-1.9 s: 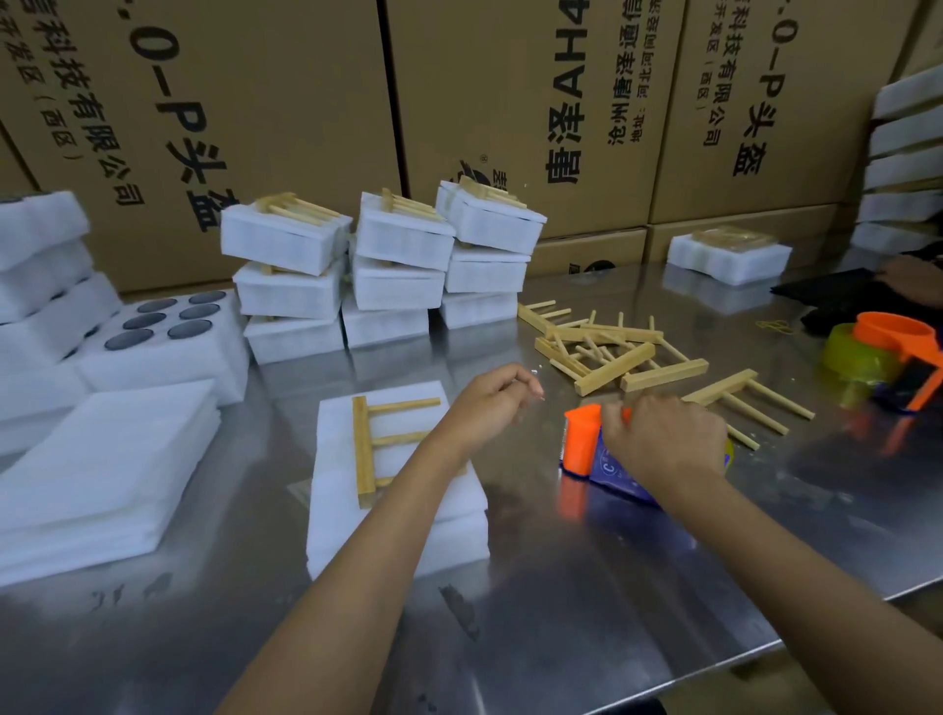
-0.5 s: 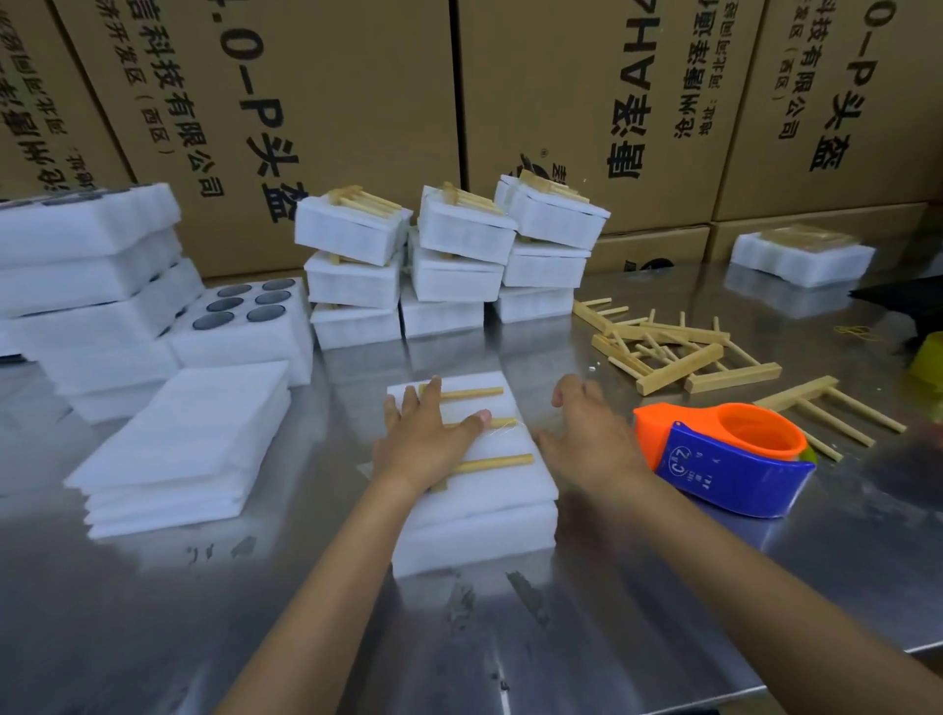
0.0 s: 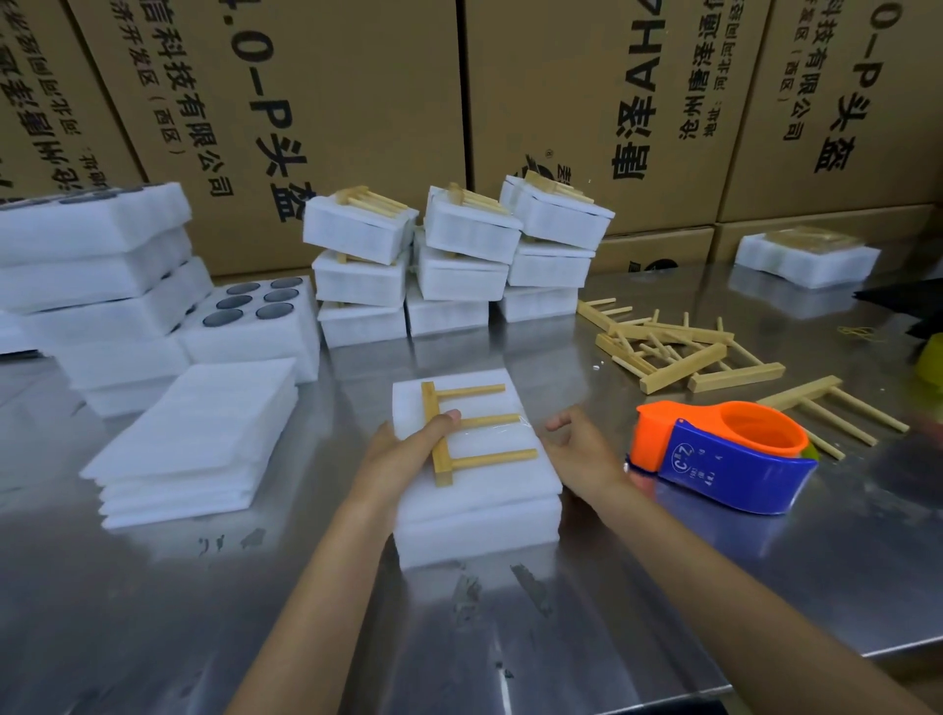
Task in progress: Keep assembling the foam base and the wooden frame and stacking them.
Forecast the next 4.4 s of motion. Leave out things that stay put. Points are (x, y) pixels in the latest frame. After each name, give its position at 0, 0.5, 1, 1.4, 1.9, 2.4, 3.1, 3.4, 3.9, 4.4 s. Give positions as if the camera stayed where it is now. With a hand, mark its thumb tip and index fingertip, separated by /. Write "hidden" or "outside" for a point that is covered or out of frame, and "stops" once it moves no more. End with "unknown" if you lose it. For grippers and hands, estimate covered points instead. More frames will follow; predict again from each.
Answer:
foam pack with taped wooden frame: (474, 464) (465, 438) (466, 438) (467, 440) (467, 451) (484, 429) (478, 341) stops
foam base with six cups: (250, 317) (250, 317) (250, 317) (250, 317) (250, 317) (250, 317) (250, 317) (250, 317) (270, 309) (263, 296)
left hand: (460, 413)/(452, 415) (450, 418)/(408, 380) (452, 427)/(403, 374) (441, 417)/(407, 373) (407, 433)/(399, 422) (420, 430)/(448, 423) (454, 352)/(426, 342) (452, 351)/(438, 344) (270, 320)/(267, 308) (277, 331)/(264, 301)
right hand: (526, 439)/(548, 430) (531, 414)/(540, 418) (528, 408)/(495, 429) (529, 391)/(484, 417) (515, 428)/(495, 435) (535, 403)/(508, 407) (509, 387)/(509, 374) (491, 393)/(483, 390) (492, 395)/(483, 401) (496, 378)/(490, 408)

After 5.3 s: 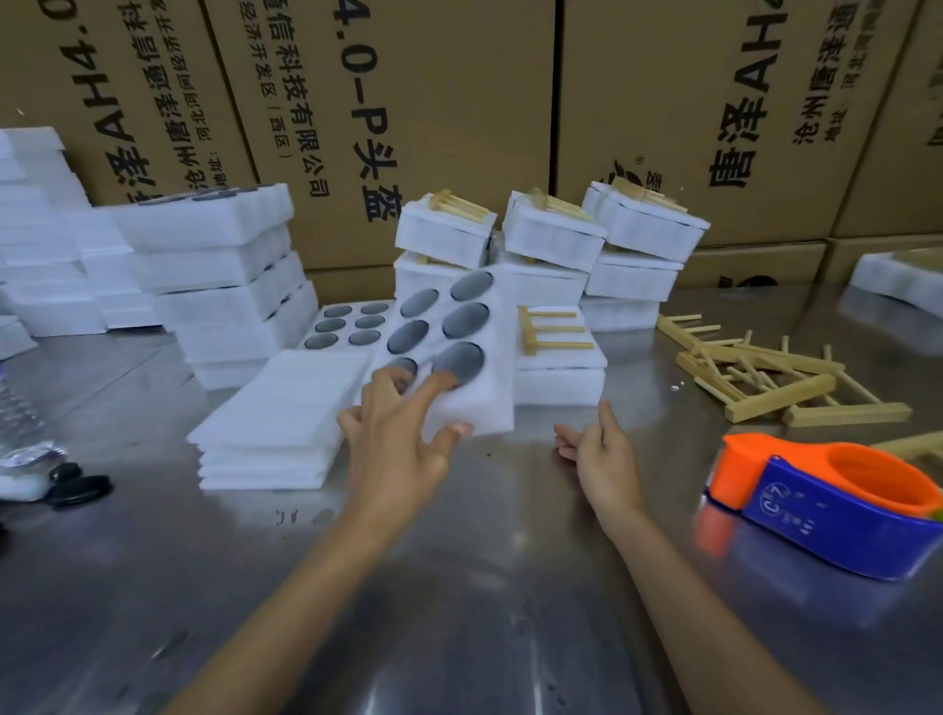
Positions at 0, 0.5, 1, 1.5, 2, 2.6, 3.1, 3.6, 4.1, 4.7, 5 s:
orange and blue tape dispenser: (828, 501) (828, 501) (828, 501) (828, 501) (828, 501) (828, 501) (828, 501) (828, 501) (828, 501) (824, 499) (801, 481)
foam base with six cups: (445, 351) (547, 486) (544, 488) (554, 504) (542, 539) stops
white foam sheet: (283, 397) (283, 397) (286, 400) (494, 450) (550, 468) stops
three-peg wooden frame: hidden hidden hidden hidden hidden hidden (719, 362) (587, 398) (538, 441) stops
left hand: (466, 425)/(457, 385) (601, 574)/(581, 513) (328, 443)/(302, 407) (581, 471)/(568, 455) (573, 426)/(573, 400) (579, 439)/(577, 401) (580, 438)/(577, 399) (532, 356)/(525, 352) (509, 411)/(503, 354) (520, 400)/(520, 362) (548, 375)/(564, 336)
right hand: (592, 427)/(605, 399) (587, 451)/(590, 421) (587, 458)/(591, 423) (599, 438)/(587, 428) (592, 443)/(589, 416) (682, 346)/(663, 353) (699, 369)/(689, 361) (552, 342)/(568, 343) (562, 372)/(552, 389) (764, 430)/(818, 464) (835, 397)/(823, 416)

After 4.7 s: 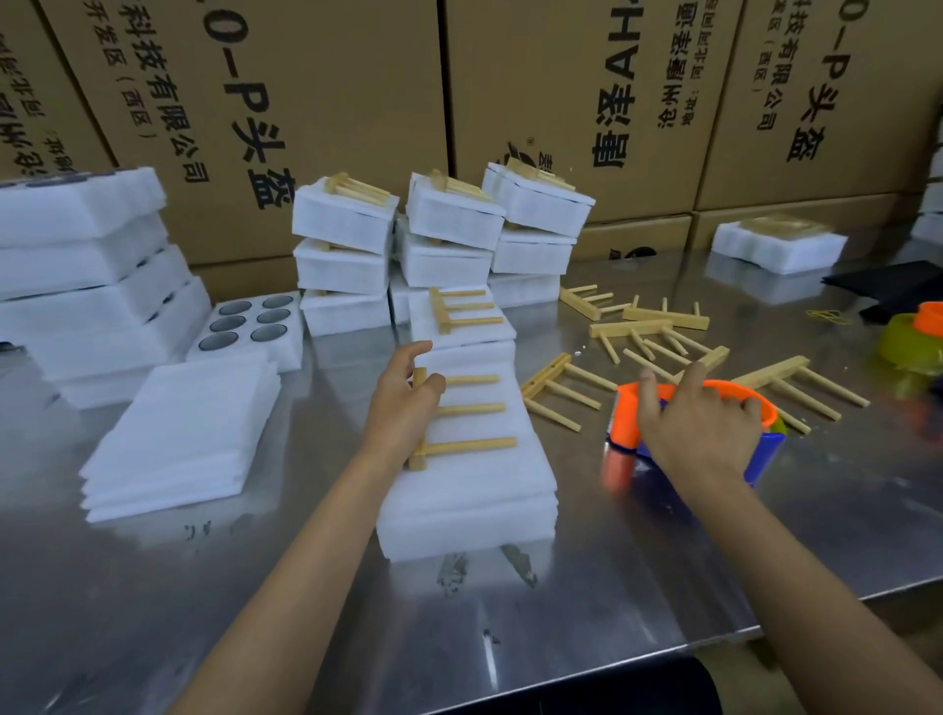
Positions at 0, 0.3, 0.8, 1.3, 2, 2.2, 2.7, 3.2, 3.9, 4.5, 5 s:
orange and blue tape dispenser: (695, 427) (677, 414) (602, 376) (557, 352) (609, 363) (604, 360) (614, 381) (643, 409) (641, 409) (646, 408) (654, 377)
left hand: (436, 376)/(433, 339) (458, 347)/(470, 309) (521, 364)/(543, 357) (461, 343)/(474, 345) (307, 342)/(324, 343) (310, 350)/(326, 351) (320, 343)/(325, 343) (281, 441)/(273, 445) (384, 464)/(391, 422) (378, 380)/(359, 347) (473, 403)/(453, 365)
right hand: (647, 377)/(690, 400) (694, 339)/(689, 357) (621, 289)/(615, 322) (565, 263)/(563, 296) (590, 267)/(603, 322) (587, 267)/(593, 302) (561, 290)/(575, 330) (588, 338)/(605, 367) (576, 340)/(593, 355) (580, 339)/(598, 358) (580, 307)/(608, 335)

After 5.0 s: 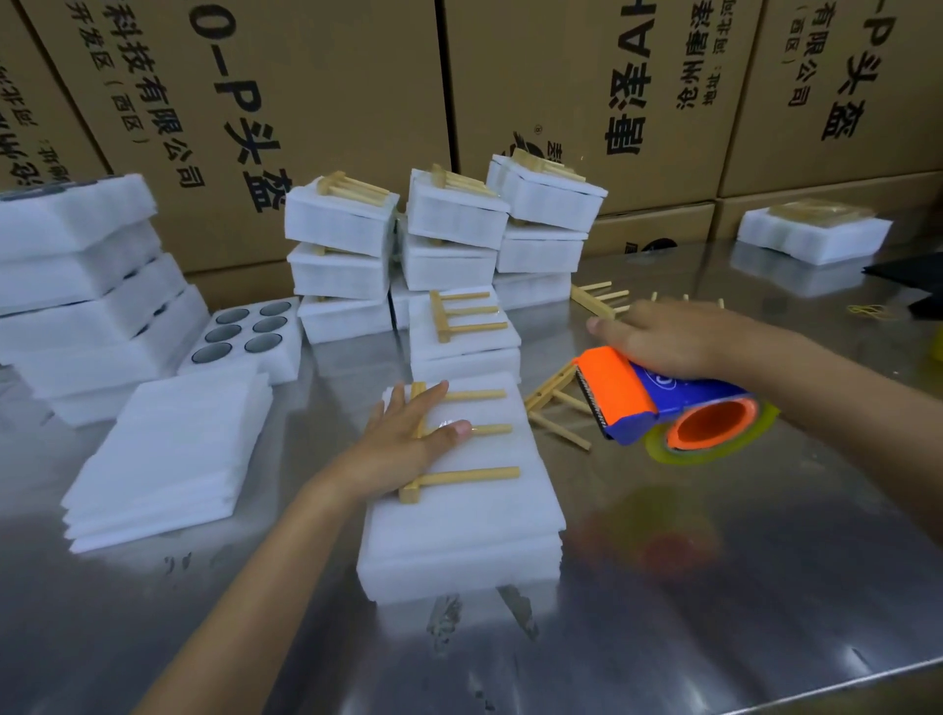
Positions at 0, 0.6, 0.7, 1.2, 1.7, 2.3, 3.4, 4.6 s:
orange and blue tape dispenser: (672, 401) (703, 437) (703, 439) (689, 437) (696, 431) (733, 458) stops
foam base with six cups: (461, 547) (461, 547) (461, 547) (461, 547) (461, 547) (461, 547) (464, 539) (470, 319)
white foam sheet: (463, 461) (463, 461) (463, 461) (463, 461) (463, 461) (463, 461) (461, 461) (469, 280)
three-peg wooden frame: (449, 436) (450, 436) (450, 436) (450, 436) (450, 436) (450, 436) (450, 434) (455, 264)
left hand: (470, 423)/(450, 380) (478, 416)/(479, 347) (538, 394)/(547, 360) (592, 422)/(593, 437) (596, 420)/(593, 431) (589, 407)/(597, 421) (365, 457)/(386, 487) (421, 271)/(432, 283)
right hand: (588, 315)/(621, 345) (625, 354)/(646, 372) (627, 355)/(650, 372) (616, 370)/(647, 390) (620, 369)/(643, 393) (705, 394)/(729, 405) (530, 473)/(541, 457) (493, 379)/(465, 395)

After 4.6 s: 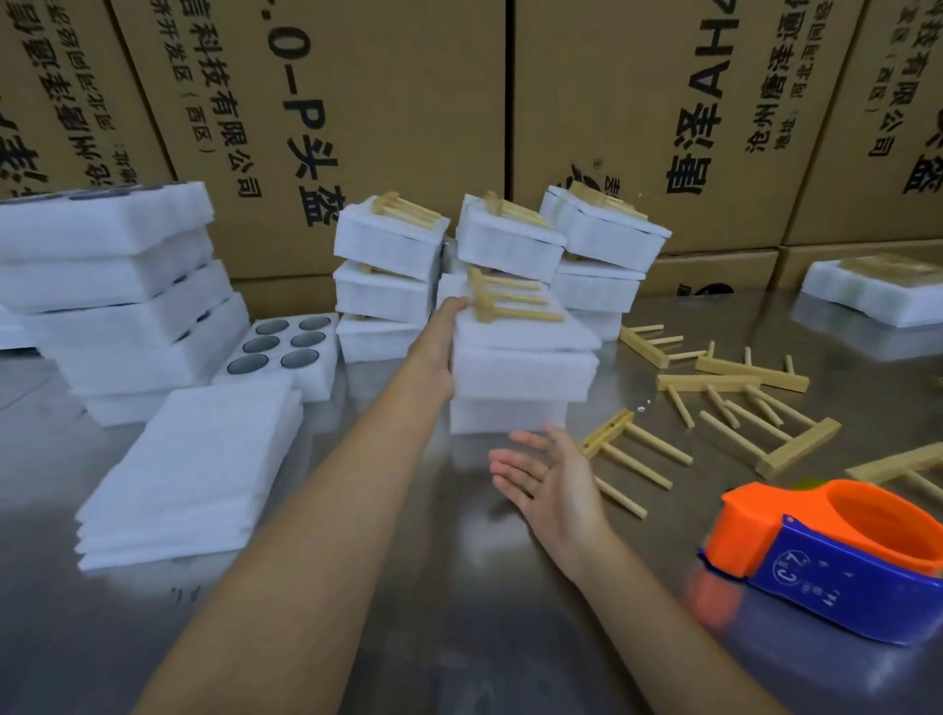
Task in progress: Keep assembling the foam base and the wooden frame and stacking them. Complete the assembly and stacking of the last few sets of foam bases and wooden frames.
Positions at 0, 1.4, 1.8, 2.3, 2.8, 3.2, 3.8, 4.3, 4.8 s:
foam base with six cups: (281, 355) (286, 352) (292, 314) (320, 235) (472, 327) (519, 512) (499, 569) (493, 654) (493, 654)
white foam sheet: (192, 454) (192, 454) (192, 454) (192, 454) (192, 454) (192, 454) (192, 454) (194, 452) (246, 416)
left hand: (473, 302)/(482, 315) (296, 377)/(311, 352) (295, 331)/(279, 315) (326, 295)/(319, 284) (464, 473)/(501, 441) (474, 477)/(469, 410) (445, 489)/(417, 440) (268, 466)/(241, 436) (273, 419)/(280, 385)
right hand: (539, 425)/(507, 440) (476, 434)/(475, 458) (477, 433)/(478, 460) (479, 438)/(478, 467) (598, 345)/(539, 361) (562, 479)/(547, 470) (565, 478)/(552, 495) (564, 485)/(549, 494) (570, 488)/(554, 494)

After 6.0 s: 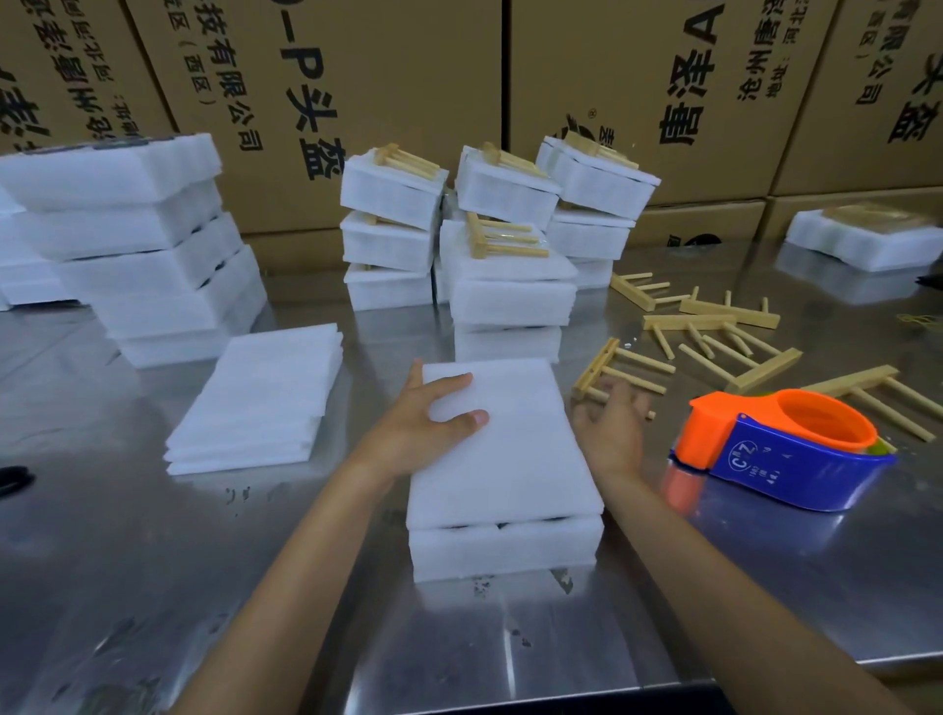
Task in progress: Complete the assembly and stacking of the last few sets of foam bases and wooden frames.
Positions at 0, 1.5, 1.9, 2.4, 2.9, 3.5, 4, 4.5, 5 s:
orange and blue tape dispenser: (784, 448) (784, 448) (784, 448) (752, 444) (681, 383) (614, 374) (621, 372) (656, 407) (648, 419)
three-peg wooden frame: (619, 376) (477, 420) (490, 417) stops
left hand: (488, 411)/(475, 372) (457, 384)/(435, 358) (457, 384)/(434, 364) (457, 382)/(436, 364) (616, 371)/(626, 335) (513, 350)/(533, 351) (316, 363)/(331, 354) (352, 428)/(342, 425) (413, 461)/(407, 435)
right hand: (584, 407)/(591, 390) (471, 378)/(483, 369) (590, 344)/(595, 333) (787, 397)/(785, 454) (735, 301)/(718, 373) (645, 277)/(644, 346) (609, 284)/(630, 328) (608, 323)/(632, 351) (598, 336)/(626, 363)

